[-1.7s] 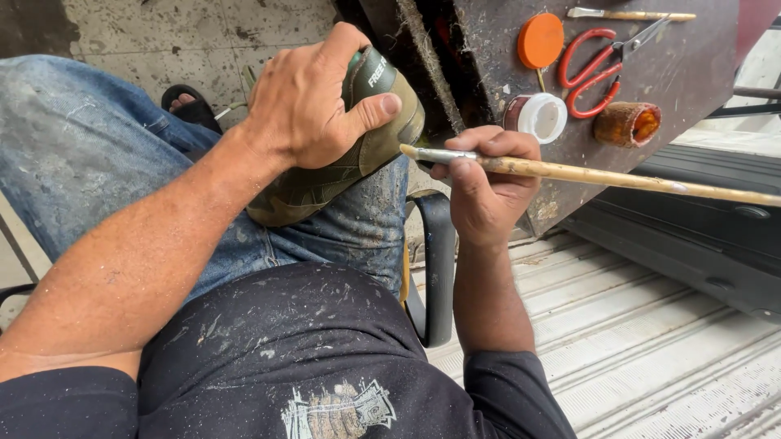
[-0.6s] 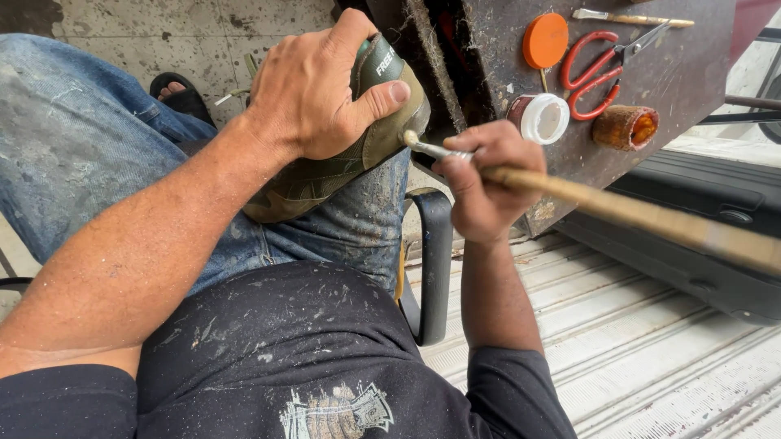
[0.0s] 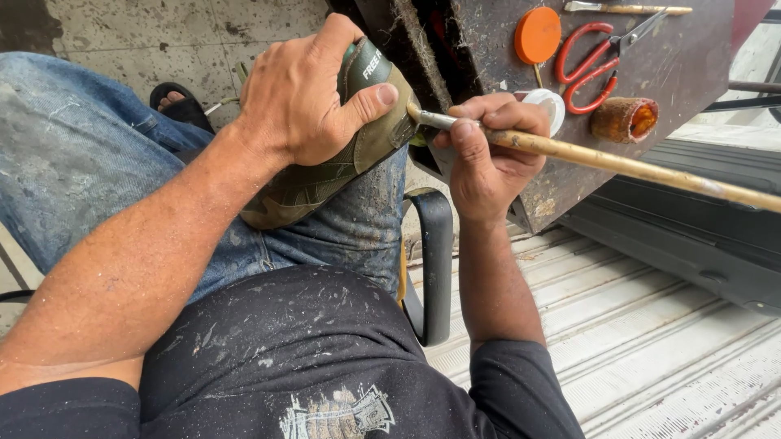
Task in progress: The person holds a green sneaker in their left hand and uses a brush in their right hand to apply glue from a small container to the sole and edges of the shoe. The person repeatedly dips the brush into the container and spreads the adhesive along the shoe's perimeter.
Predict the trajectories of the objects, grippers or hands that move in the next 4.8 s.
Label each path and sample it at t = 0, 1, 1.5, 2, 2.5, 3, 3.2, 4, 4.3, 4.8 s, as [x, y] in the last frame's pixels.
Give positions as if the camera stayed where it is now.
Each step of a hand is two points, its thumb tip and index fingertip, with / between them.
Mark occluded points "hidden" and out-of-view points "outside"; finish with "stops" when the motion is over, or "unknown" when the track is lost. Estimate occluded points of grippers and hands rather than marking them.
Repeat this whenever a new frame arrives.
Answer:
green sneaker: [347, 159] [342, 154] [334, 158] [328, 149] [335, 145] [332, 149] stops
long wooden-handled brush: [596, 159] [585, 175] [582, 174] [511, 261] [516, 265] [517, 275] [485, 292] [557, 273] [552, 273] [502, 281]
left hand: [392, 88]/[353, 49] [386, 82]/[346, 52] [395, 77]/[353, 51] [400, 65]/[368, 35] [411, 60]/[363, 40] [409, 61]/[367, 31] [407, 62]/[368, 37] [408, 65]/[361, 35] [401, 64]/[367, 39] [399, 68]/[364, 41]
right hand: [463, 121]/[494, 125] [449, 154]/[478, 154] [459, 123]/[484, 128] [403, 171]/[424, 181] [391, 170]/[411, 180] [377, 180]/[391, 189] [365, 192]/[377, 200] [397, 166]/[416, 181] [397, 169]/[416, 178] [397, 159]/[412, 180]

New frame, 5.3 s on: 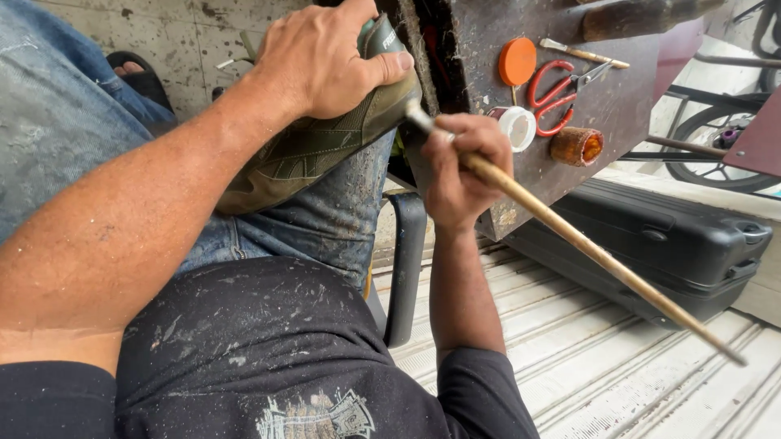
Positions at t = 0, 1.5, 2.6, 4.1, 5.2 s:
green sneaker: [330, 139] [274, 253] [277, 276] [274, 270] [281, 258]
long wooden-handled brush: [567, 232] outside [532, 381] [526, 351] [512, 409]
left hand: [408, 58]/[375, 27] [271, 278]/[228, 197] [274, 311]/[245, 220] [257, 297]/[234, 204] [283, 287]/[227, 205]
right hand: [442, 131]/[455, 145] [334, 391]/[342, 389] [400, 328]/[417, 331] [375, 356]/[404, 342] [362, 332]/[408, 339]

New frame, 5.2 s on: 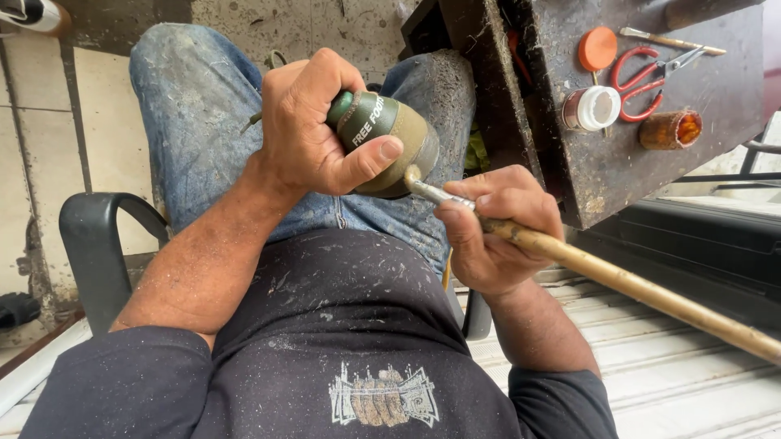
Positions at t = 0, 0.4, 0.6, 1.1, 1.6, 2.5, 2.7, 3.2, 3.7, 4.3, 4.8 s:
green sneaker: [390, 139] [385, 147] [385, 161] [394, 189] [390, 188] [398, 105] [396, 126] [409, 138] [419, 153] [415, 164] [419, 164]
long wooden-handled brush: [586, 263] [603, 210] [617, 148] [616, 173] [611, 227] outside [780, 145] [716, 150] [708, 174] [616, 109] [624, 104]
left hand: [394, 147]/[355, 105] [381, 157]/[359, 108] [377, 178]/[359, 116] [371, 235]/[363, 148] [381, 216]/[371, 139] outside/[409, 13] outside/[414, 35] [457, 35]/[432, 26] [471, 45]/[441, 34] [476, 57]/[445, 45] [475, 57]/[447, 45]
right hand: [449, 202]/[487, 209] [488, 184]/[518, 185] [494, 139]/[518, 142] [503, 182]/[517, 169] [515, 219]/[546, 208] [656, 118]/[655, 108] [617, 116]/[631, 107] [647, 130]/[658, 130] [743, 145]/[708, 122] [505, 117]/[524, 111] [516, 98]/[536, 97]

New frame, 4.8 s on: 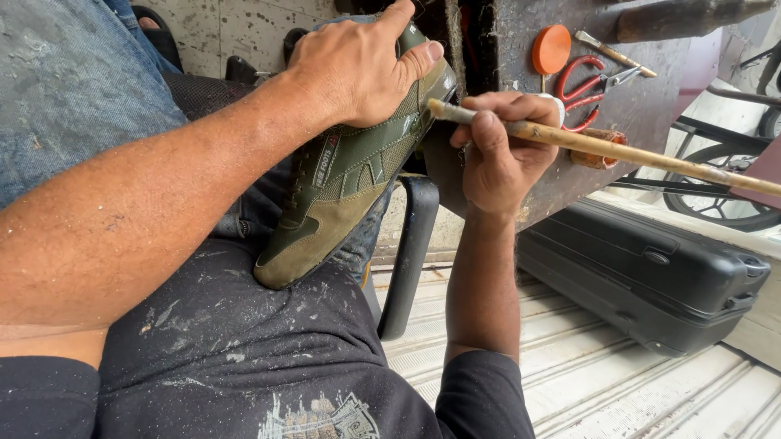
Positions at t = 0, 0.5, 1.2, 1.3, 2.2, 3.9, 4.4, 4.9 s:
long wooden-handled brush: [604, 149] [572, 166] [572, 188] [582, 178] [605, 84] [550, 272] [564, 244] [588, 252]
left hand: [441, 44]/[406, 16] [440, 41]/[406, 26] [422, 32]/[389, 38] [422, 35]/[402, 37] [438, 42]/[409, 24] unknown
right hand: [485, 113]/[507, 116] [446, 158]/[474, 153] [423, 179]/[451, 176] [450, 156]/[474, 164] [480, 71]/[507, 85] [395, 226]/[420, 247] [424, 178]/[436, 196] [452, 144]/[463, 166]

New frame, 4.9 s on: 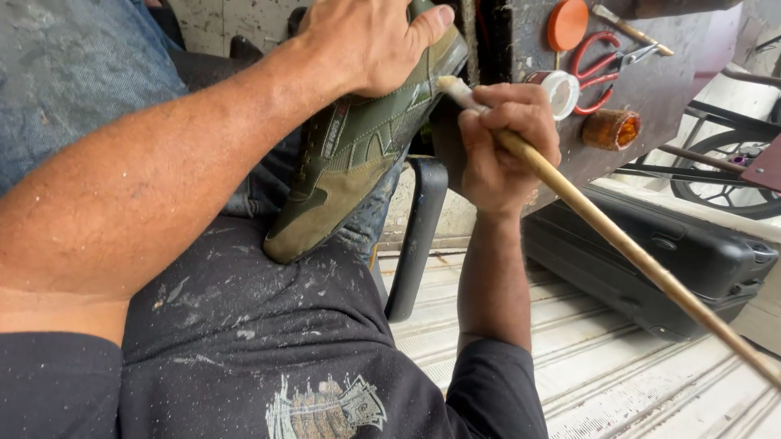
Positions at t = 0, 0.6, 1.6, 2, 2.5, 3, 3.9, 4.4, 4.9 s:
green sneaker: [366, 137] [366, 133] [358, 132] [358, 114] [356, 111] [373, 110] [383, 122] [380, 126] [377, 128]
long wooden-handled brush: [604, 224] [615, 142] [605, 233] [746, 196] [674, 174] [581, 220] [563, 202] [535, 230] [519, 307]
left hand: [450, 9]/[402, 4] [452, 8]/[414, 2] [446, 6]/outside [353, 72]/[327, 30] [350, 78]/[336, 75] [370, 98]/[333, 69] [382, 112]/[331, 62] [385, 115]/[326, 58] [387, 114]/[337, 72]
right hand: [467, 116]/[478, 138] [471, 95]/[487, 112] [432, 166]/[452, 179] [605, 119]/[613, 113] [610, 122]/[622, 122] [542, 205]/[540, 189] [458, 165]/[476, 162] [434, 203]/[451, 201] [390, 248]/[409, 252]

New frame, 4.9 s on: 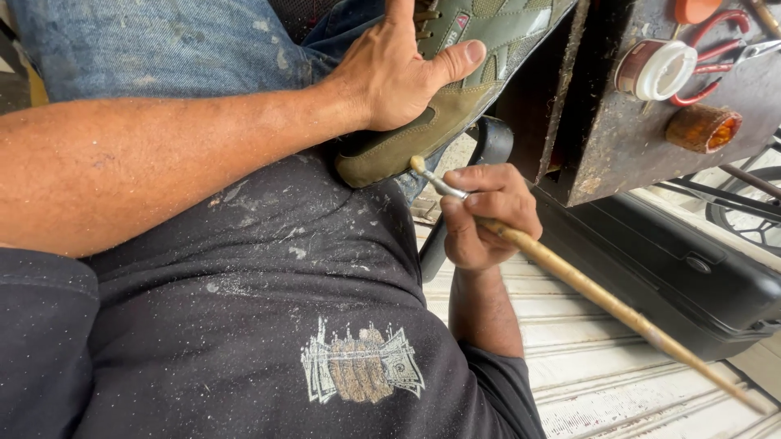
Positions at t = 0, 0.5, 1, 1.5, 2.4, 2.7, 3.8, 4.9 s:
green sneaker: [458, 67] [456, 68] [458, 65] [461, 66] [471, 64] [471, 56] [459, 62] [464, 58]
long wooden-handled brush: [586, 285] [593, 258] [569, 294] [626, 268] [673, 203] [664, 213] [595, 246] [643, 245]
right hand: [454, 198]/[471, 207] [452, 188]/[477, 200] [457, 197]/[466, 215] [486, 168]/[499, 185] [523, 133]/[537, 149] [522, 137]/[525, 162] [447, 187]/[466, 192] [516, 149]/[532, 165]

